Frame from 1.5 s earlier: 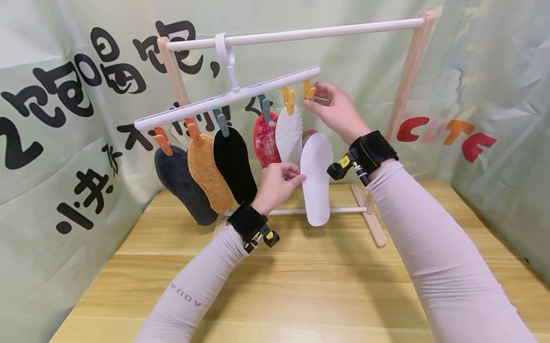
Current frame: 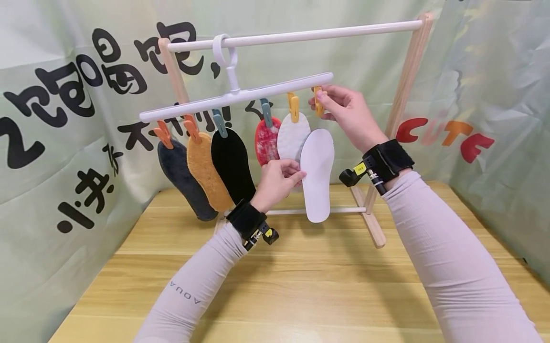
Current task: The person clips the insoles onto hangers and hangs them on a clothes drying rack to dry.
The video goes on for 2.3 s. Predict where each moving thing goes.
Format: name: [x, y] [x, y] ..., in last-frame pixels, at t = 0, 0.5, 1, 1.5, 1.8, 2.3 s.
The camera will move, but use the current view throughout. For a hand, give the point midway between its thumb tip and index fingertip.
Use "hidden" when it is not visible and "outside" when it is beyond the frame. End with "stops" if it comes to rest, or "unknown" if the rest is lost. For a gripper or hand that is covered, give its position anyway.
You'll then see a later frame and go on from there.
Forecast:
right hand: [319, 92] [317, 98] [316, 101] stops

